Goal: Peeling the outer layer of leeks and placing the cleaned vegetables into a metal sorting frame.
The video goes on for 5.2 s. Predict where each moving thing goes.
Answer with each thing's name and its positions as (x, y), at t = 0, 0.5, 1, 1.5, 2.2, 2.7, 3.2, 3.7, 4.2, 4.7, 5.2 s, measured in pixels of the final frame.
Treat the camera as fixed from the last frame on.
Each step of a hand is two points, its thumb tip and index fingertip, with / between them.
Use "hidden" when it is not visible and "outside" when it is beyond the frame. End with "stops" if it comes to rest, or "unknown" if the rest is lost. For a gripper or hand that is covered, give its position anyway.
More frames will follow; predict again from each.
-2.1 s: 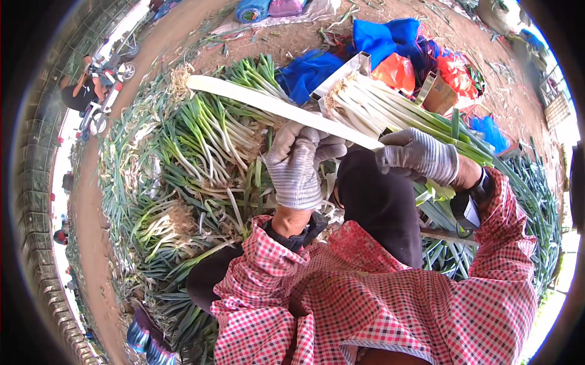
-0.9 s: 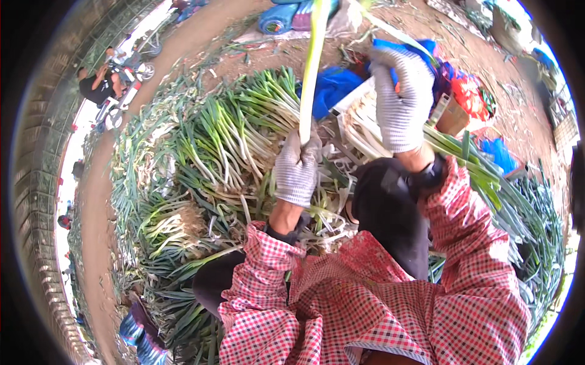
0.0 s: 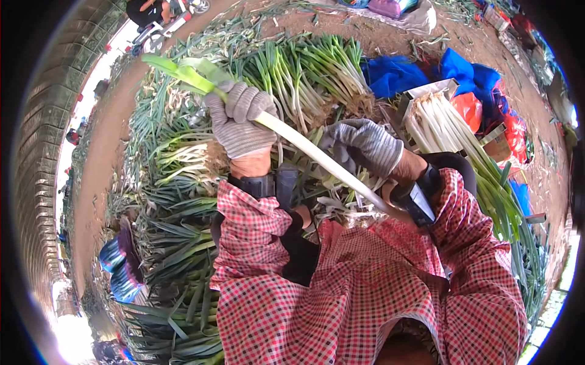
long white leek with trimmed green top: (272, 123) (258, 133) (244, 114) (247, 120) (257, 122) (258, 125) (257, 135) (267, 122) (261, 126) (268, 124) (256, 123)
left hand: (200, 96)/(218, 92) (182, 114)/(199, 108) (257, 114)/(253, 102) (269, 117)/(259, 104) (257, 122)/(248, 110) (255, 123)/(244, 115) (282, 127)/(271, 118) (251, 119)/(247, 112) (251, 120)/(246, 114) (251, 121)/(245, 118) (220, 133)/(210, 124)
right hand: (333, 130)/(324, 147) (306, 153)/(291, 148) (330, 126)/(331, 113) (319, 133)/(313, 103) (363, 94)/(361, 91) (356, 99)/(359, 97) (336, 92)/(342, 90) (347, 122)/(344, 92) (357, 129)/(354, 118) (399, 80)/(399, 86) (449, 92)/(449, 89)

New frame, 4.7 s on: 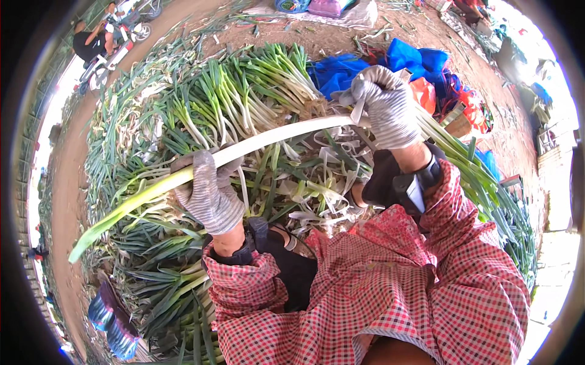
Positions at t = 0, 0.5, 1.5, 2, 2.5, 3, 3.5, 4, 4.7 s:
long white leek with trimmed green top: (219, 158) (207, 158) (223, 157) (207, 141) (195, 156) (199, 151) (200, 155) (205, 159) (336, 76)
left hand: (201, 159)/(194, 157) (171, 177)/(159, 169) (193, 148)/(208, 154) (184, 137)/(207, 134) (163, 145)/(183, 149) (168, 144)/(187, 141) (156, 151)/(175, 147) (148, 167)/(166, 172) (234, 90)/(234, 98)
right hand: (352, 82)/(352, 88) (405, 85)/(404, 81) (273, 148)/(285, 159) (265, 161)/(277, 165) (269, 171)/(262, 160) (273, 156)/(274, 148) (288, 123)/(286, 130) (339, 91)/(336, 99) (430, 58)/(402, 52)

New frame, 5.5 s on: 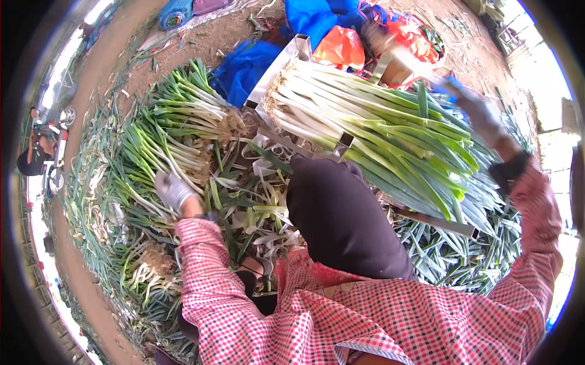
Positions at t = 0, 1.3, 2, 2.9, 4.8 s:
leek with long dark green leaves: hidden (191, 285) (191, 285) (202, 275) (417, 88)
left hand: (163, 180)/(154, 177) (320, 95)/(292, 65) (194, 363)/(189, 358) (216, 263)/(213, 258) (189, 168)/(174, 168)
right hand: (453, 102)/(442, 84) (394, 116)/(386, 104) (227, 167)/(206, 167) (272, 177)/(259, 175) (435, 116)/(432, 85)

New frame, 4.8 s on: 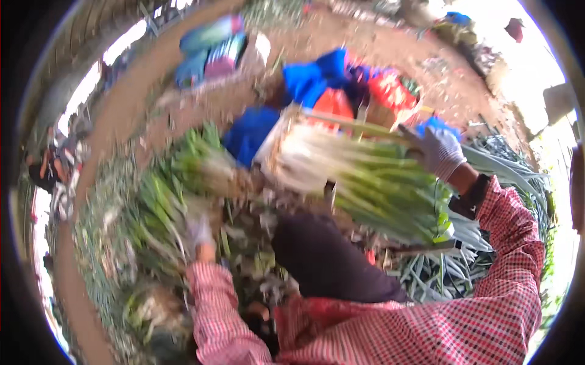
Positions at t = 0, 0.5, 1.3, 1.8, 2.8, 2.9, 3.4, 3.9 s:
leek with long dark green leaves: (388, 134) (346, 183) (343, 206) hidden hidden hidden hidden (320, 209)
slender white leek with pale green top: (214, 292) (214, 292) (214, 292) (214, 292) (223, 285) (192, 265) (27, 191) (306, 172)
left hand: (198, 222)/(184, 221) (273, 207)/(270, 201) (278, 178)/(278, 184) (292, 177)/(288, 187) (224, 281)/(220, 284) (201, 265)/(200, 270) unknown
right hand: (408, 155)/(401, 128) (359, 194)/(348, 173) (379, 225)/(362, 197) (362, 223)/(360, 213) (404, 178)/(402, 175) (404, 164)/(402, 161) (176, 150)/(109, 139) (373, 169)/(356, 148)

